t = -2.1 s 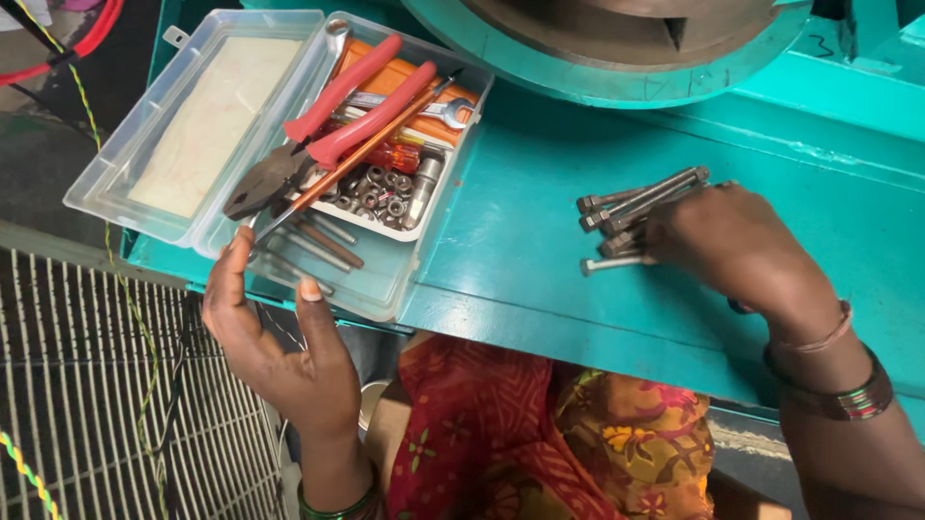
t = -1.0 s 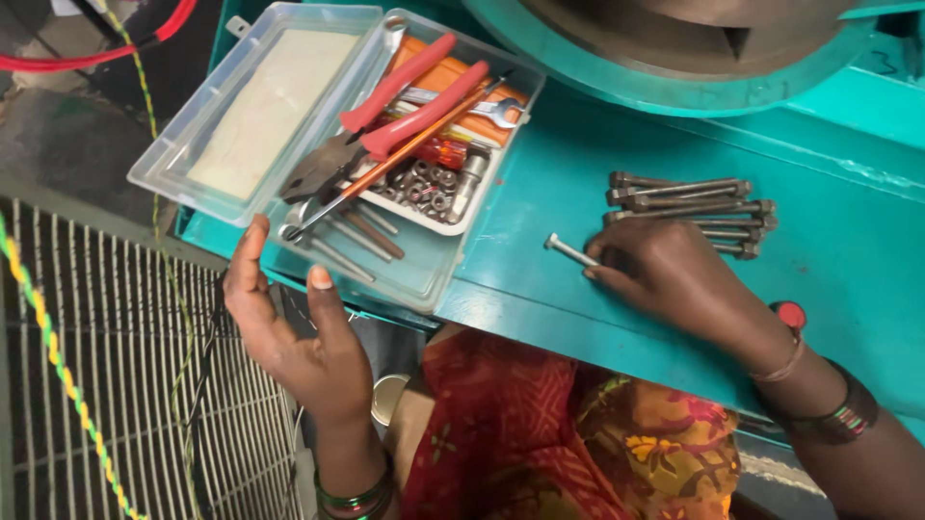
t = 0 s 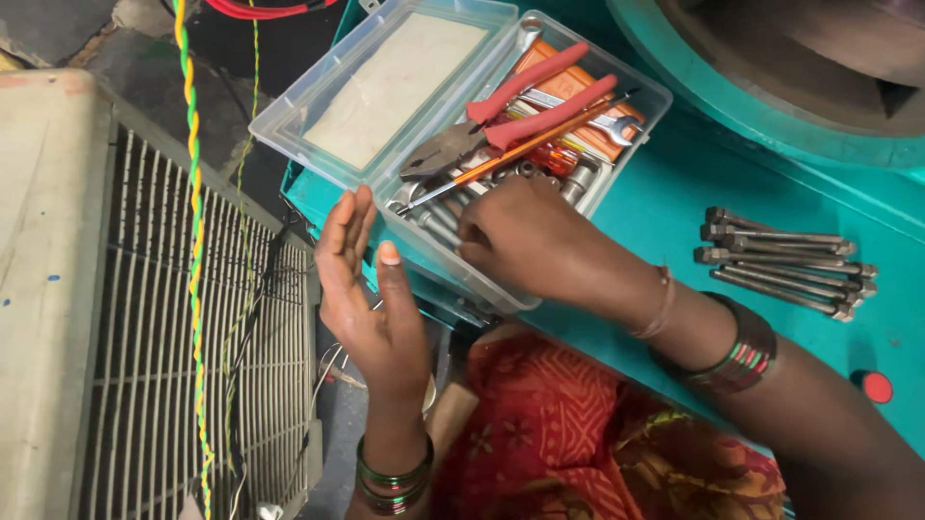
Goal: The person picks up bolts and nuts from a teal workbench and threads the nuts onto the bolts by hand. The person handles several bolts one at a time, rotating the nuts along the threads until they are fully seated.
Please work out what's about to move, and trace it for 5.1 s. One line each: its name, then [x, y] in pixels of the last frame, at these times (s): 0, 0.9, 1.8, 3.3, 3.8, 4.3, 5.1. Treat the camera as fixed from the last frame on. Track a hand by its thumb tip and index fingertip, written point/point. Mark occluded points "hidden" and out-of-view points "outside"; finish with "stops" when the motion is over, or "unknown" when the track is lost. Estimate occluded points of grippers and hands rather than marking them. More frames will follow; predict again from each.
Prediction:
short silver bolt: [546, 234] [440, 240] stops
bunch of long dark bolts: [783, 264] [783, 264] [760, 265] [742, 303] stops
left hand: [386, 245]/[347, 197] [394, 248]/[352, 197] [719, 306]/[718, 265] [742, 215]/[744, 203] [716, 211]/[702, 207] [668, 197]/[662, 189] [671, 206]/[670, 194]
right hand: [463, 253]/[471, 245] [590, 218]/[570, 185] [807, 249]/[793, 222] [811, 289]/[795, 284] [835, 273]/[824, 257] [808, 262]/[801, 250] [796, 266]/[790, 245]

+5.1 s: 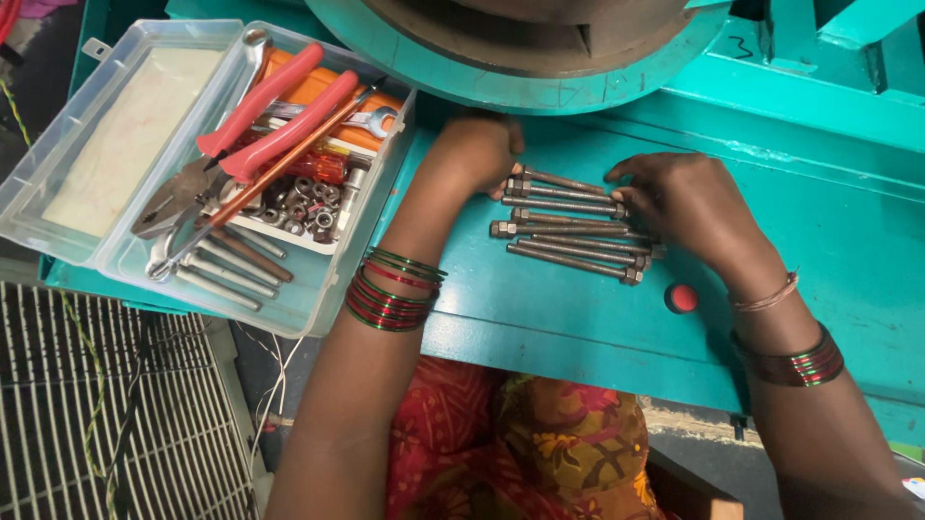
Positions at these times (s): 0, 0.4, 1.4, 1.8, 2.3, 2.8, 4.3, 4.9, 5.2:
long threaded bolt: [559, 194] [565, 185] [648, 143] [671, 170] [675, 179] [683, 185] [682, 178] stops
steel hex nut: [522, 188] [521, 185] [576, 151] [621, 167] [622, 176] stops
left hand: [514, 164]/[513, 152] [518, 161]/[509, 153] [585, 162]/[577, 156] [628, 178]/[636, 156] [622, 183]/[639, 159] [629, 187]/[648, 162] [621, 174]/[641, 153] stops
right hand: [621, 196]/[612, 177] [626, 188]/[634, 165] [701, 130]/[690, 129] [657, 179]/[633, 176] [652, 201]/[632, 177] [645, 212]/[629, 191] [652, 215]/[645, 219] [645, 210]/[639, 206] [649, 207]/[636, 183]

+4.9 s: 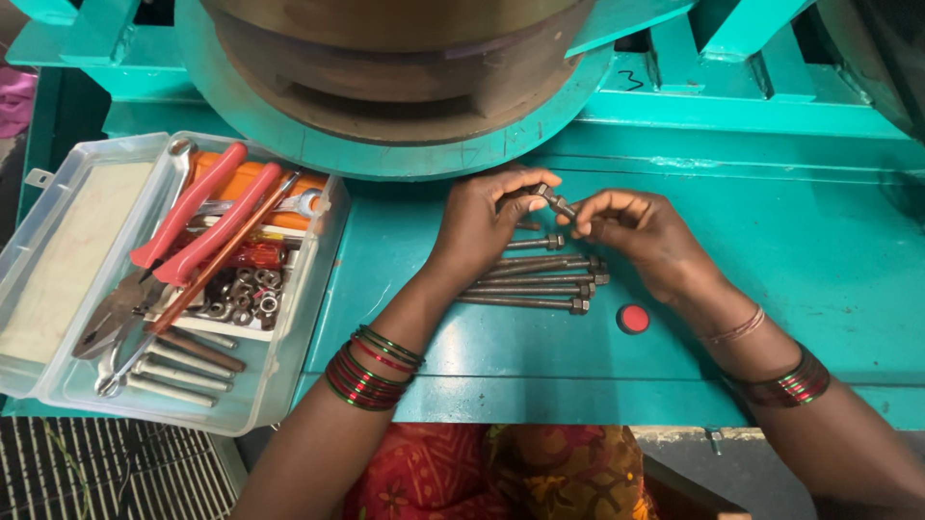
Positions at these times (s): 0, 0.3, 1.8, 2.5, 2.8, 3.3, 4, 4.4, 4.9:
steel hex nut: [558, 204] [559, 204] [564, 205] [566, 204] [565, 207] [571, 207] [577, 208] stops
right hand: [581, 228]/[575, 225] [583, 226]/[568, 205] [590, 227]/[573, 202] [593, 225]/[585, 228] [588, 227]/[572, 203] [593, 216]/[581, 198] [580, 230]/[589, 205] [580, 234]/[586, 204] [595, 215]/[578, 208]

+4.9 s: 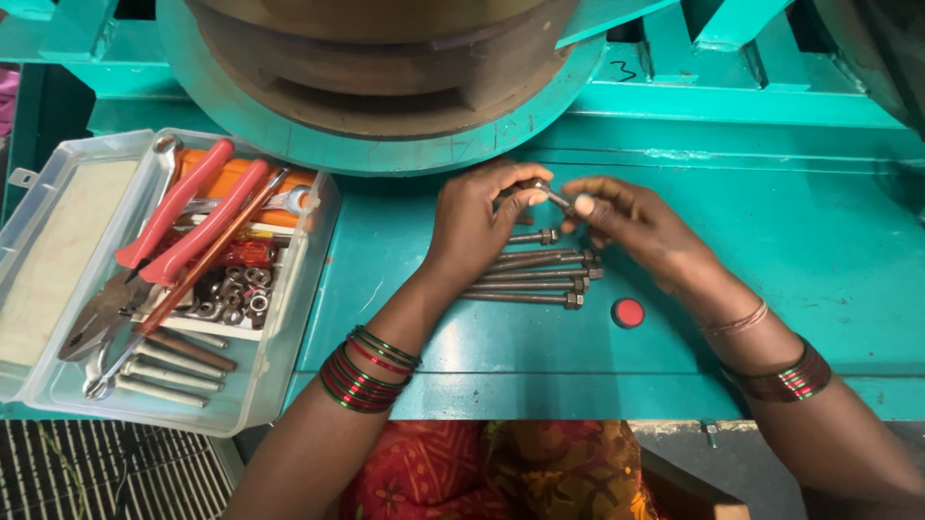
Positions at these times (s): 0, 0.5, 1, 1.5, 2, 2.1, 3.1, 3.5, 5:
left hand: [543, 194]/[549, 174] [550, 188]/[531, 201] [547, 186]/[531, 193] [543, 184]/[531, 182] [540, 184]/[532, 180] [541, 186]/[533, 179] [544, 186]/[540, 177] [543, 184]/[537, 174] [551, 203]/[550, 189]
right hand: [588, 209]/[571, 202] [584, 201]/[575, 207] [578, 201]/[554, 205] [572, 231]/[565, 200] [582, 209]/[565, 199] [570, 213]/[560, 205] [576, 205]/[558, 214] [573, 207]/[559, 218] [573, 218]/[565, 198]

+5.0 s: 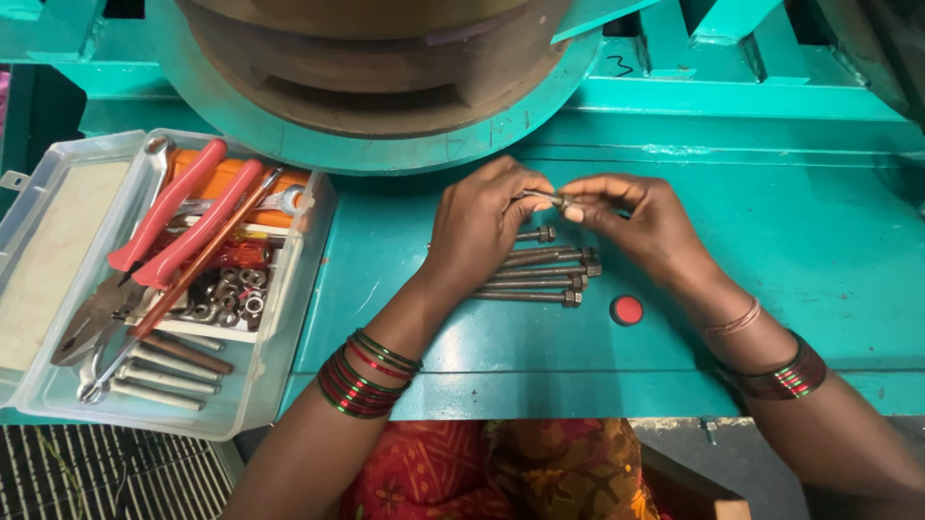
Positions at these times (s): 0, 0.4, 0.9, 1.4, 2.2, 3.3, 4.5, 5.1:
long threaded bolt: [565, 201] [567, 203] [572, 204] [566, 205] [569, 204] [572, 202] [576, 204] [585, 199]
left hand: [549, 199]/[548, 184] [549, 200]/[548, 186] [547, 200]/[546, 185] [550, 203]/[547, 187] [547, 199]/[544, 186] [547, 198]/[544, 185] [541, 185]/[530, 195] [546, 189]/[534, 197]

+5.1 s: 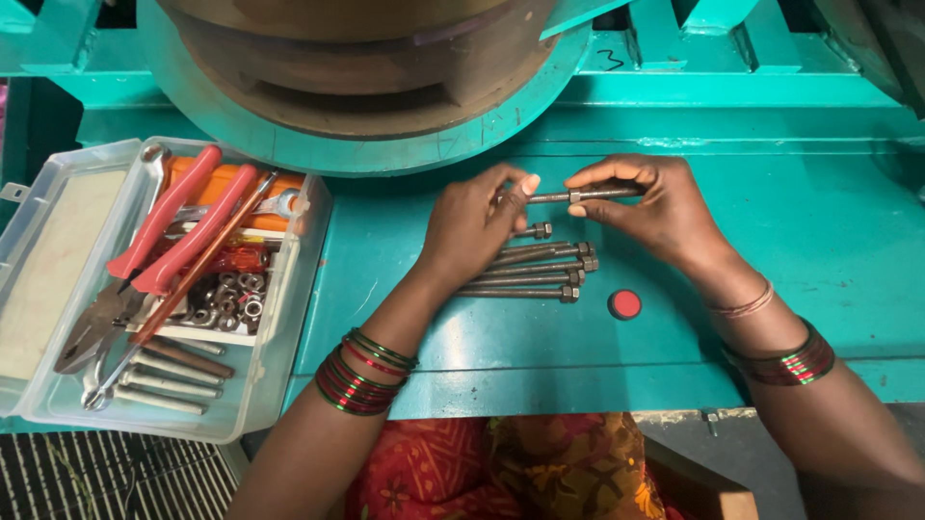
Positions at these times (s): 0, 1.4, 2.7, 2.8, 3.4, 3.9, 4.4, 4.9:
long threaded bolt: [581, 195] [587, 185] stops
steel hex nut: [574, 195] [592, 184] [599, 177] stops
left hand: [540, 186]/[530, 194] [518, 168]/[520, 192] [521, 178]/[519, 193] [517, 169]/[516, 193] [536, 190]/[525, 174] [547, 198]/[527, 178] [540, 198]/[525, 186] [533, 181]/[522, 186]
right hand: [578, 212]/[572, 185] [594, 203]/[590, 175] [601, 195]/[596, 168] stops

